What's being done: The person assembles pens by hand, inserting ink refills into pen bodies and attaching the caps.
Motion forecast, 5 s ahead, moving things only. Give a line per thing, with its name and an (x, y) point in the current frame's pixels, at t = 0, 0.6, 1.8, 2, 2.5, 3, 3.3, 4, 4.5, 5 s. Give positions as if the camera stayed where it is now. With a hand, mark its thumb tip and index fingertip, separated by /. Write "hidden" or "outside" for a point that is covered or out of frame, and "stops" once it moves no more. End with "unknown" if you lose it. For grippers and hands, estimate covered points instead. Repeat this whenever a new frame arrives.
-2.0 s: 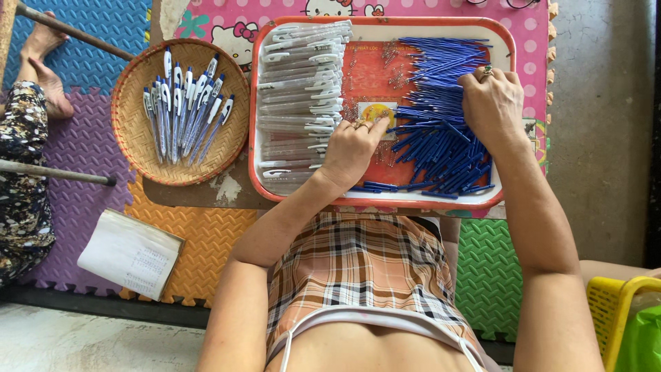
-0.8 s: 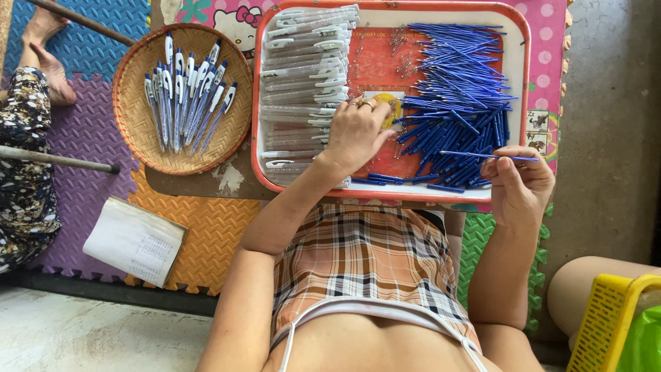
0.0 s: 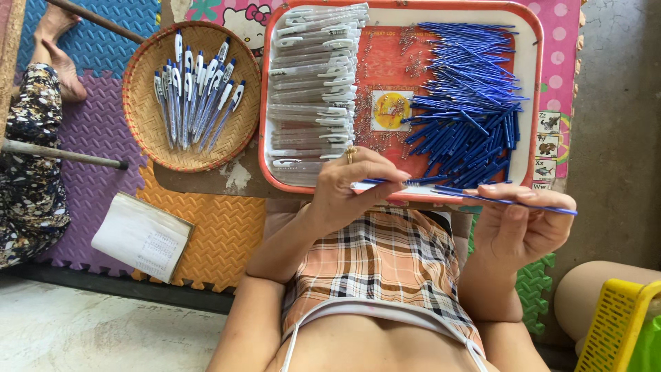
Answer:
thin blue ink refill: (504, 202) (461, 186) (485, 184) (476, 191) (457, 192) hidden hidden hidden hidden hidden
clear pen barrel with white clip: hidden hidden (343, 144) (364, 165) (370, 175) (347, 229) (312, 212) (346, 200) (383, 221) (387, 205)
dark blue pen plunger cap: hidden hidden hidden hidden hidden hidden hidden (442, 176) (443, 203) hidden
left hand: (401, 185)/(404, 176) (409, 192)/(413, 189) (331, 139)/(340, 125) (343, 160)/(371, 152) (360, 185)/(377, 166) (338, 239)/(347, 228) (312, 221)/(314, 198) (343, 218)/(346, 188) (380, 226)/(396, 197) (386, 218)/(402, 187)
right hand: (522, 208)/(527, 200) (457, 189)/(455, 182) (490, 187)/(492, 180) (475, 198)/(478, 189) (456, 191)/(455, 189) (365, 242)/(352, 212) (425, 174)/(419, 167) (427, 192)/(432, 172) (456, 204)/(456, 182) (464, 169)/(460, 170)

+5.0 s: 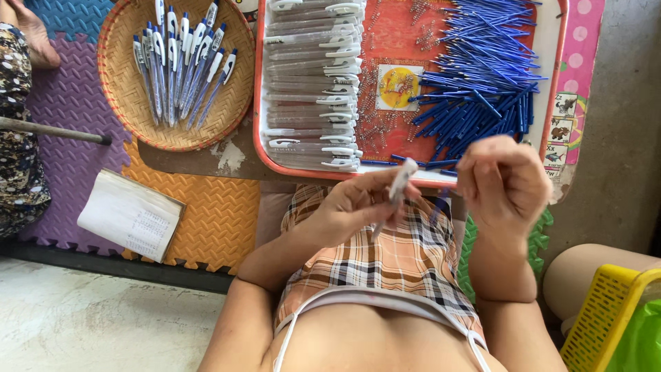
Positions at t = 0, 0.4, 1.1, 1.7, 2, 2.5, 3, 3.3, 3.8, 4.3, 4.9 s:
clear pen barrel with white clip: (396, 193) (341, 164) (347, 163) (340, 165) (355, 215) hidden hidden hidden (378, 202) (393, 208) (403, 205)
dark blue pen plunger cap: hidden hidden hidden hidden (378, 234) (388, 192) (405, 159) (425, 163) (466, 174) (462, 180) (448, 178)
left hand: (393, 207)/(412, 174) (345, 172)/(352, 139) (349, 169)/(360, 143) (343, 172)/(354, 145) (361, 216)/(368, 218) (353, 177)/(340, 172) (348, 193)/(338, 173) (321, 243)/(311, 209) (377, 218)/(403, 190) (392, 223)/(417, 200) (400, 225)/(424, 183)
right hand: (484, 157)/(479, 159) (420, 228)/(413, 218) (409, 181)/(406, 177) (419, 226)/(413, 217) (397, 232)/(390, 240) (404, 195)/(404, 186) (414, 174)/(413, 156) (428, 174)/(427, 134) (465, 189)/(499, 135) (477, 182)/(488, 154) (451, 182)/(456, 158)

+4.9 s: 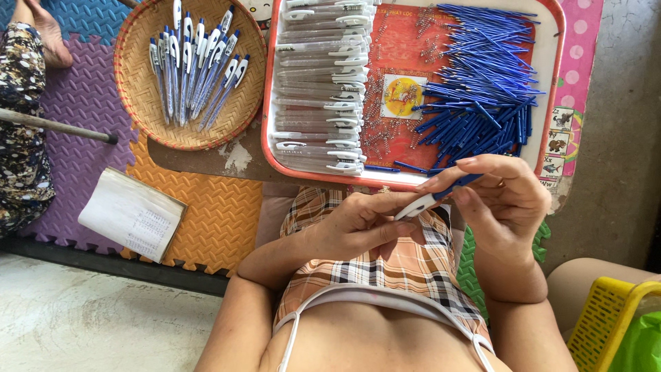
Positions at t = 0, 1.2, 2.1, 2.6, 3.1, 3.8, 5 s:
clear pen barrel with white clip: (411, 210) (450, 198) (447, 194) (447, 193) (449, 194) (454, 188) (414, 163)
dark blue pen plunger cap: (456, 185) (490, 176) (488, 165) (485, 166) (489, 169) (486, 167) hidden
left hand: (409, 229)/(432, 190) (421, 229)/(450, 190) (424, 222)/(456, 192) (421, 223)/(450, 193) (423, 224)/(451, 192) (427, 214)/(443, 186) (396, 188)/(405, 173)
right hand: (459, 189)/(465, 167) (505, 181)/(482, 162) (497, 168)/(490, 154) (495, 167)/(484, 157) (500, 168)/(491, 160) (432, 218)/(463, 122) (395, 175)/(416, 121)

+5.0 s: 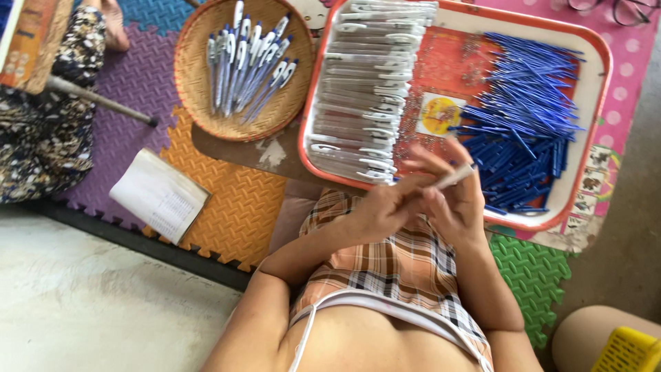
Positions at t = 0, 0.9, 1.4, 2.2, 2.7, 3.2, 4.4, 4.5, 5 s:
thin blue ink refill: hidden hidden hidden (552, 153) (512, 232) (478, 220) (496, 194) (515, 196) (507, 201)
clear pen barrel with white clip: hidden hidden hidden hidden hidden hidden (396, 102) (409, 130) (425, 185)
small metal spring: hidden hidden hidden (435, 139) (434, 210) (448, 211) hidden hidden hidden
left hand: (425, 203)/(436, 190) (368, 82)/(381, 56) (428, 135)/(432, 138) (432, 148)/(432, 131) (431, 217)/(436, 192) (442, 215)/(451, 206) (377, 100)/(391, 94) (387, 130)/(405, 125) (402, 184)/(424, 177)
right hand: (426, 190)/(453, 140) (468, 189)/(467, 177) (504, 152)/(498, 140) (546, 201)/(548, 162) (521, 237)/(522, 230) (470, 220)/(472, 218) (510, 203)/(509, 192) (531, 206)/(534, 199) (470, 194)/(474, 192)

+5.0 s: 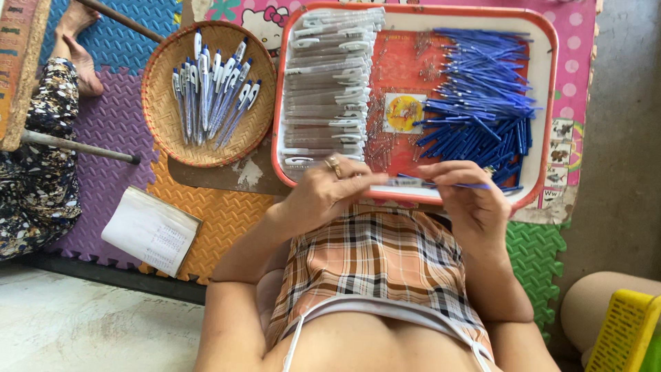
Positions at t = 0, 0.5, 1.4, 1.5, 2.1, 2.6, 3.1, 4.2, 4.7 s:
clear pen barrel with white clip: (390, 182) (358, 194) (370, 183) (383, 194) (406, 203) (412, 205) (421, 199) (447, 185) (448, 184)
dark blue pen plunger cap: hidden hidden (457, 175) (460, 186) (477, 185) (462, 188) (457, 177) (475, 166) (479, 163)
left hand: (369, 184)/(387, 174) (355, 212)/(360, 191) (374, 208)/(374, 177) (387, 218)/(389, 184) (389, 218)/(399, 203) (395, 220)/(405, 202) (404, 220)/(414, 200) (427, 210)/(435, 195) (428, 208)/(435, 193)
right hand: (434, 185)/(438, 182) (422, 199)/(435, 165) (460, 179)/(463, 169) (463, 189)/(469, 179) (488, 184)/(484, 173) (468, 184)/(460, 177) (455, 176)/(448, 172) (483, 166)/(478, 158) (487, 157)/(486, 158)

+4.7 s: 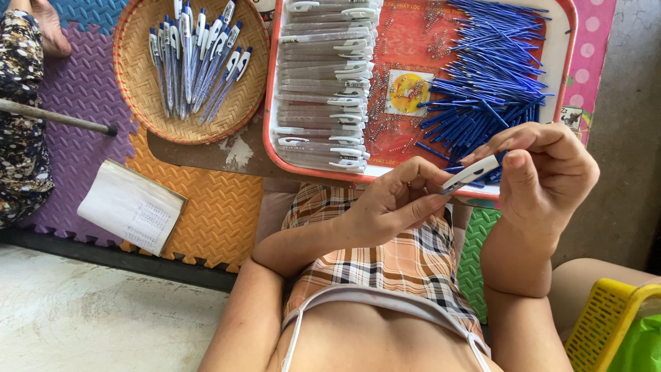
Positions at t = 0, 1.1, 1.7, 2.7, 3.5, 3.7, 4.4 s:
clear pen barrel with white clip: (465, 177) (476, 180) (463, 181) (432, 166) (437, 155) (441, 159) (425, 165)
dark blue pen plunger cap: (501, 156) (515, 160) (493, 161) (456, 143) (465, 124) (470, 136) (453, 142)
left hand: (440, 202)/(449, 186) (448, 202)/(461, 188) (439, 205)/(466, 194) (415, 193)/(434, 180) (420, 188)/(441, 169) (415, 188)/(431, 169) (404, 191)/(425, 179)
right hand: (513, 150)/(507, 151) (525, 159)/(526, 155) (507, 179)/(498, 159) (465, 146)/(441, 147) (458, 185)/(493, 94) (409, 171)/(398, 152) (500, 122)/(481, 110)

